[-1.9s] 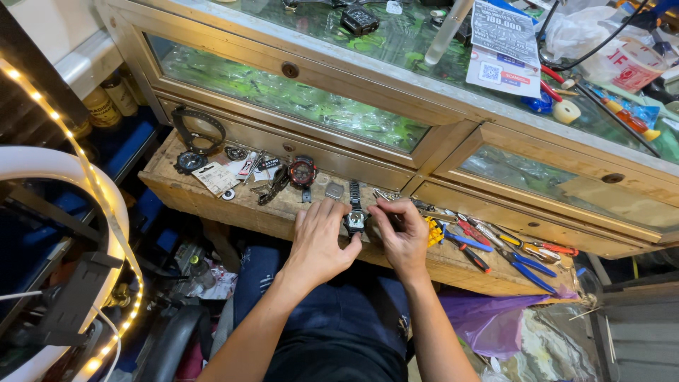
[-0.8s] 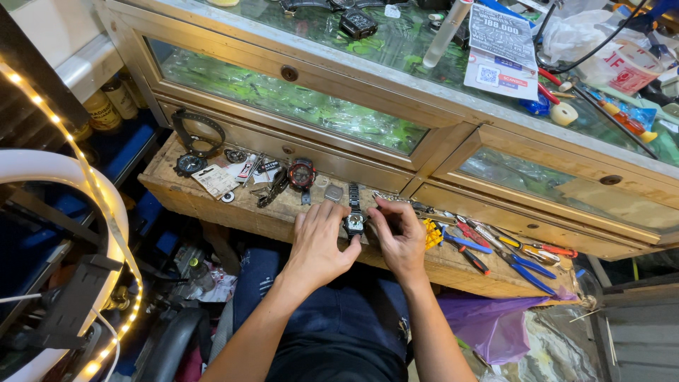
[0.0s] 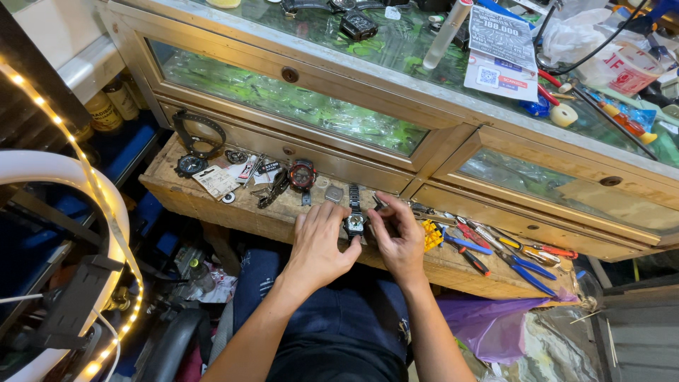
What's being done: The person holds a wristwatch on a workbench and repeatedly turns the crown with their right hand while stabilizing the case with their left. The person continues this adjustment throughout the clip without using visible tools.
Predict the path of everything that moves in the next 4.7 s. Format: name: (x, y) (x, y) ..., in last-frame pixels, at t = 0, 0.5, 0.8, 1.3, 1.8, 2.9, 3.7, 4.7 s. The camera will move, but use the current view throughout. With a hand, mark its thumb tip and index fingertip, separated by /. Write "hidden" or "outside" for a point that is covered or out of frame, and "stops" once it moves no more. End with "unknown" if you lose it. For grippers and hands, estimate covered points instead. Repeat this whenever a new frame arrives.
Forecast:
right hand: (370, 213)/(378, 196) (371, 212)/(378, 200) (370, 211)/(380, 202) (376, 213)/(379, 203) (374, 230)/(361, 218) (372, 241)/(359, 234) (373, 239)/(358, 232) (379, 239)/(359, 232)

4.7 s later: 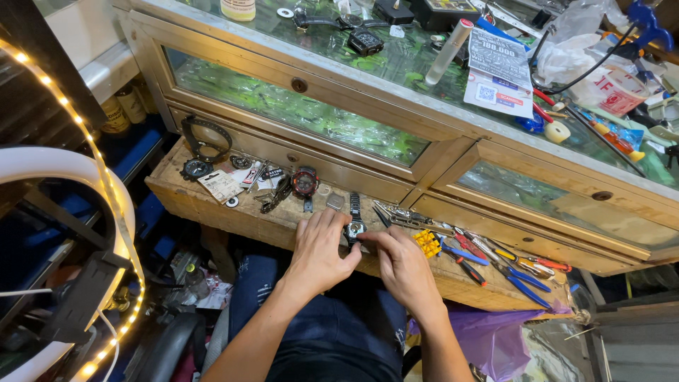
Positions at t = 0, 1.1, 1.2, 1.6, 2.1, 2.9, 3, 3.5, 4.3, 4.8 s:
right hand: (379, 246)/(360, 238) (367, 234)/(362, 225) (364, 235)/(358, 228) (367, 232)/(361, 227) (366, 233)/(362, 229) (366, 233)/(363, 229) (365, 234)/(366, 228) stops

